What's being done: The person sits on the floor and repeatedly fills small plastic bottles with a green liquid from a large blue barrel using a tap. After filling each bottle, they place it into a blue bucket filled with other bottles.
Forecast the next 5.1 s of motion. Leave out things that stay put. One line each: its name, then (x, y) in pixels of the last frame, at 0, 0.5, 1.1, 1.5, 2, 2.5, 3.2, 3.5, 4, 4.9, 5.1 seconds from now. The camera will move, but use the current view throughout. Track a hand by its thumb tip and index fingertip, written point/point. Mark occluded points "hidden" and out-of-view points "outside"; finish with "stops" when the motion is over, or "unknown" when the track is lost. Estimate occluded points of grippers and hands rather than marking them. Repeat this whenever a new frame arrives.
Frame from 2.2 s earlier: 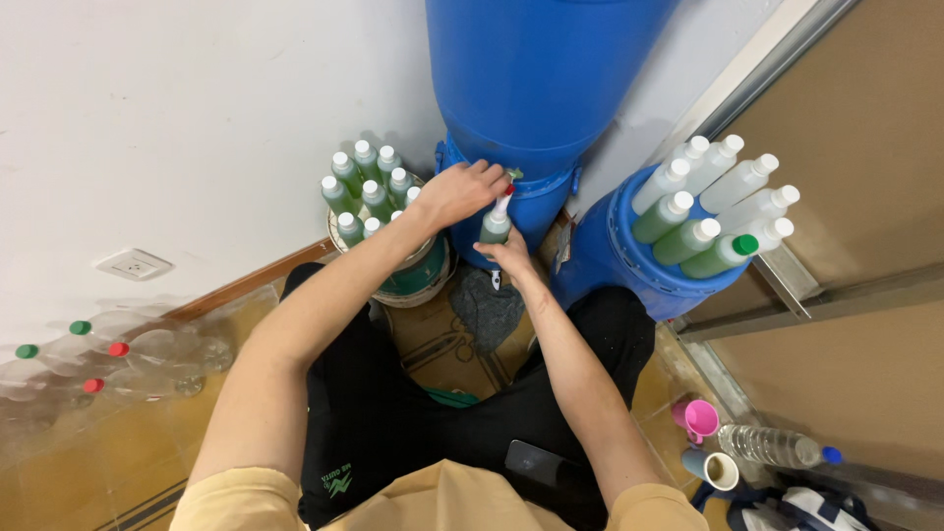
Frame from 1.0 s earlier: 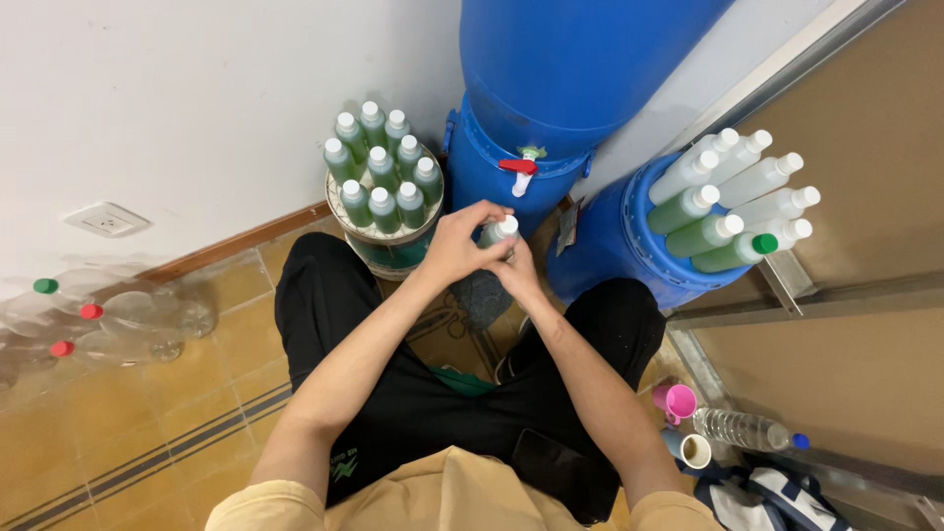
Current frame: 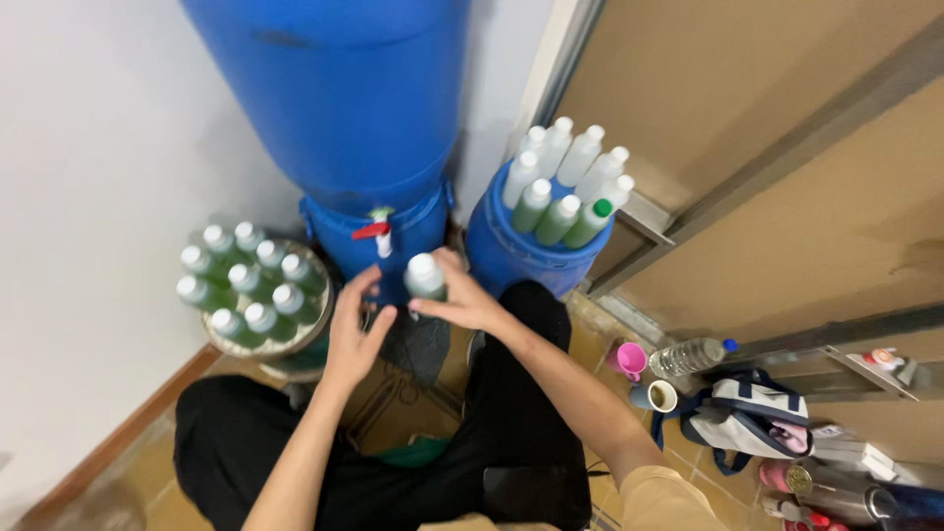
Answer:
small plastic bottle with white cap: (426, 282) (588, 149) (569, 178) (566, 181) stops
small plastic bottle with white cap: (519, 180) (519, 180) (519, 180) (517, 186) (438, 234) (389, 312) (372, 316) (380, 305) (399, 273) stops
left hand: (390, 304)/(379, 273) (445, 371)/(450, 360) (434, 365)/(438, 353) (432, 367)/(437, 354) (422, 326)/(404, 290) (379, 301)/(362, 271) (365, 276)/(344, 285) (366, 296)/(376, 281) (330, 284)/(344, 275) (396, 230)/(390, 246) (397, 226)/(393, 244)
right hand: (409, 304)/(417, 266) (575, 152)/(593, 120) (558, 195)/(571, 163) (513, 170)/(536, 161) (441, 231)/(454, 212) (375, 329)/(373, 308) (359, 343)/(367, 304) (366, 334)/(377, 297) (374, 296)/(400, 268) (371, 297)/(388, 262) (367, 303)/(383, 266)

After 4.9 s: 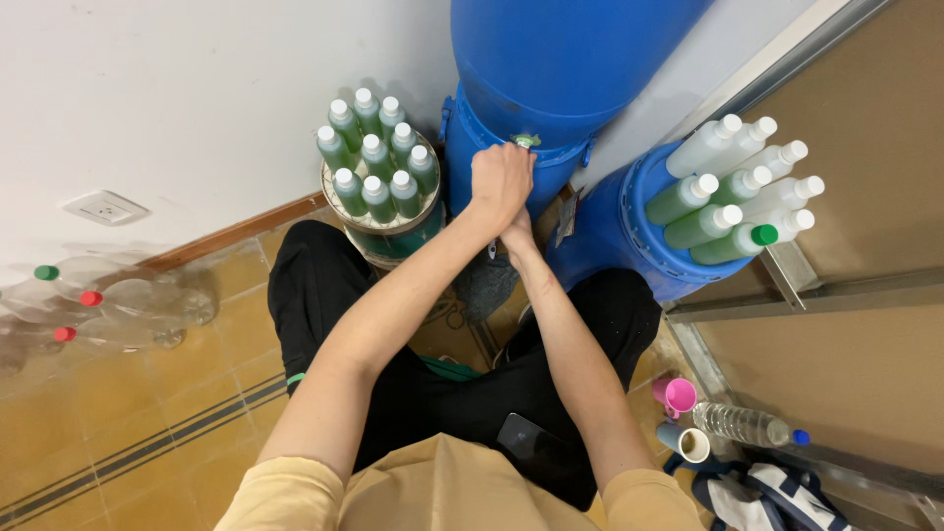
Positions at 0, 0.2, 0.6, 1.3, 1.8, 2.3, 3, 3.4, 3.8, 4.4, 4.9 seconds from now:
left hand: (532, 160)/(517, 173) (535, 156)/(522, 173) (500, 159)/(489, 177) (491, 204)/(491, 214) stops
right hand: (475, 215)/(503, 189) (469, 218)/(497, 190) (471, 220)/(500, 191) (477, 227)/(493, 205) (478, 232)/(496, 208) (480, 232)/(497, 209) (479, 232)/(495, 208) stops

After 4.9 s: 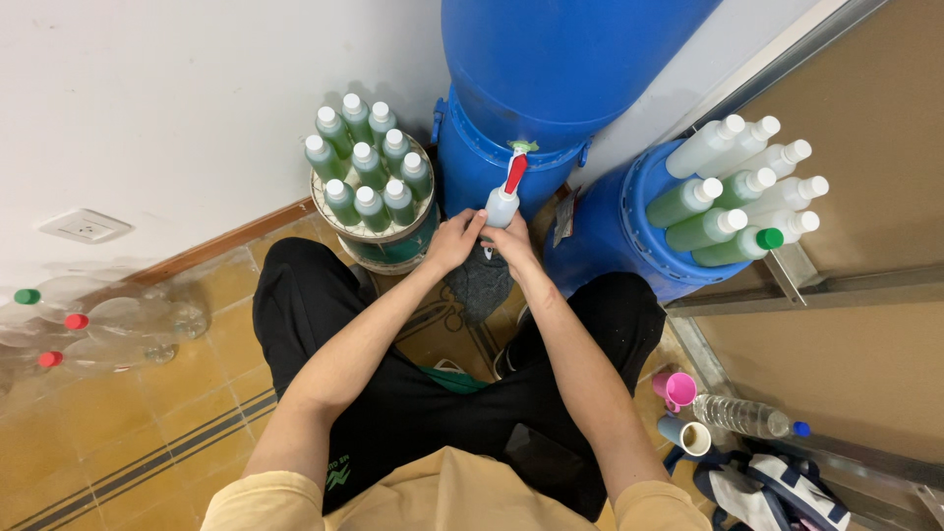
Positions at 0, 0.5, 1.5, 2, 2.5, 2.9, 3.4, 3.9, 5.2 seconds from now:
left hand: (486, 211)/(489, 219) (485, 210)/(489, 218) (486, 209)/(488, 215) (486, 210)/(488, 215) (485, 210)/(488, 215) (485, 210)/(486, 215) (484, 211)/(486, 215) (484, 209)/(486, 214) (469, 199)/(480, 185)

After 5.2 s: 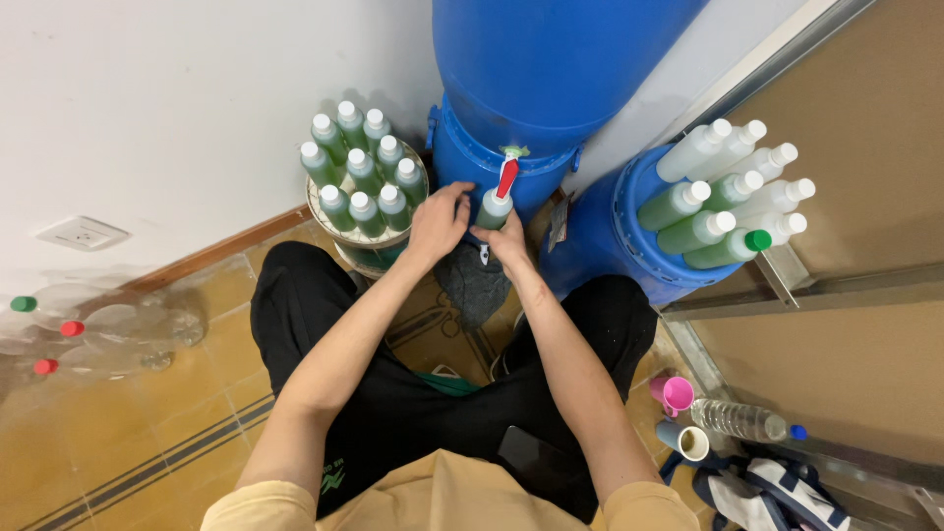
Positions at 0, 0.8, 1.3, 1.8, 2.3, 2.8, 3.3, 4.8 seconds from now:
small plastic bottle with white cap: (493, 212) (487, 200) (478, 231) (489, 232) (488, 236) (605, 239) (667, 149) (671, 164)
small plastic bottle with white cap: (779, 229) (779, 229) (779, 229) (779, 229) (779, 229) (779, 229) (779, 229) (587, 251)
red tap handle: (507, 177) (505, 162) stops
left hand: (464, 201)/(475, 187) (490, 155)/(500, 149) (490, 226)/(491, 211) (495, 223)/(502, 219) (511, 239)/(503, 196) (641, 234)/(647, 209) (692, 148)/(687, 123) (586, 231)/(602, 209)
right hand: (464, 226)/(488, 201) (458, 216)/(488, 190) (452, 247)/(474, 213) (460, 248)/(477, 218) (462, 251)/(481, 229) (571, 266)/(574, 230) (804, 247)/(860, 210) (568, 252)/(622, 193)

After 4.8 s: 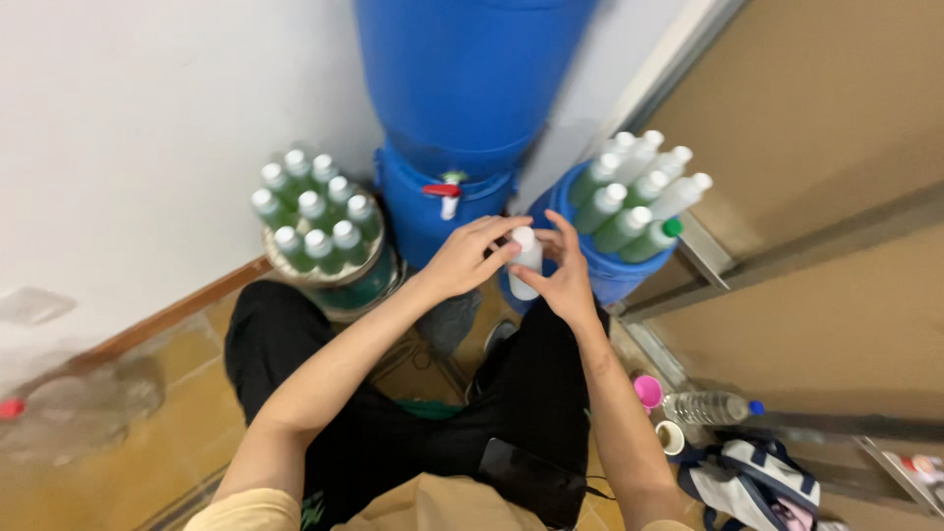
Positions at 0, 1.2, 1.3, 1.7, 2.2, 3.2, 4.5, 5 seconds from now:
small plastic bottle with white cap: (524, 265) (444, 252) (446, 248) (446, 233) stops
left hand: (518, 246)/(530, 225) (387, 216)/(399, 219) (396, 224)/(403, 235) (453, 201)/(434, 190) (465, 198)/(449, 216) (427, 238)/(426, 257) stops
right hand: (508, 270)/(549, 210) (422, 262)/(448, 235) (423, 257)/(449, 232) (421, 248)/(441, 225) (425, 255)/(443, 226) (423, 265)/(436, 233) stops

